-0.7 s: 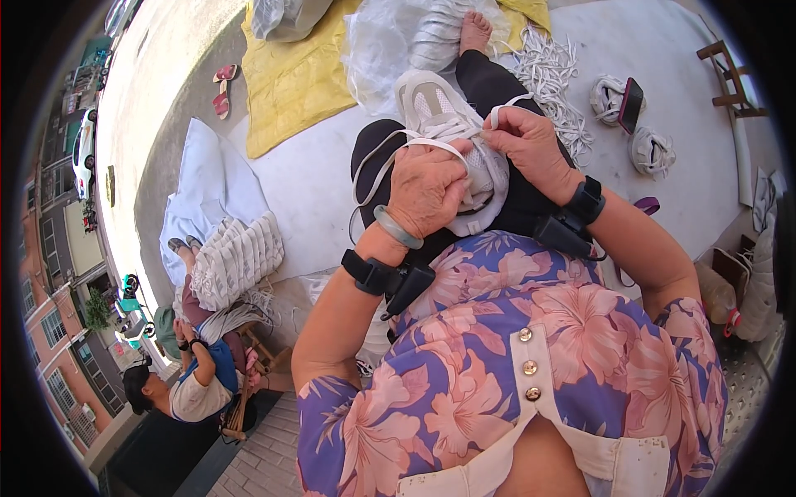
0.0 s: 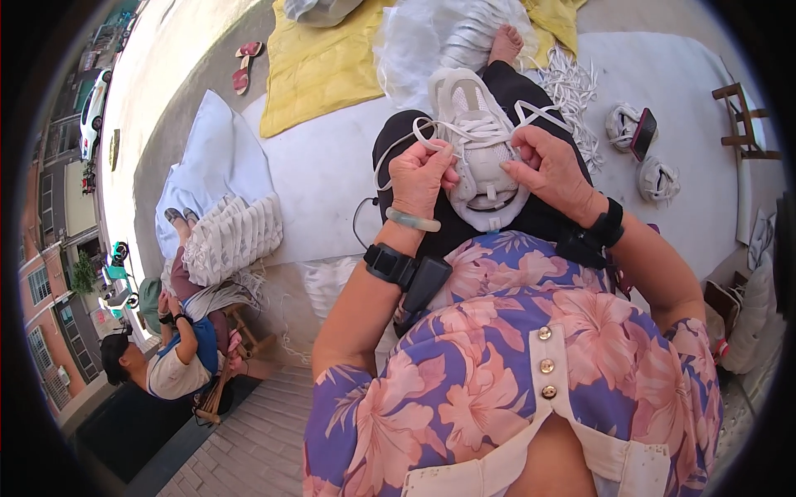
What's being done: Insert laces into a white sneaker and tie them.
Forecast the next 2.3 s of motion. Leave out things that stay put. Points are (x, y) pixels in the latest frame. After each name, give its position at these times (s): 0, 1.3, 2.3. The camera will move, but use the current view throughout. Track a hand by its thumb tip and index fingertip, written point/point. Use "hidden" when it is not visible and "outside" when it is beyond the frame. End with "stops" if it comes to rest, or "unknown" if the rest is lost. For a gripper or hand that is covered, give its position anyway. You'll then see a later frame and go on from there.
left hand: (446, 145)/(448, 147) (480, 169)/(457, 145) (464, 169)/(459, 160)
right hand: (509, 166)/(520, 151) (503, 153)/(506, 144) (613, 181)/(621, 181)

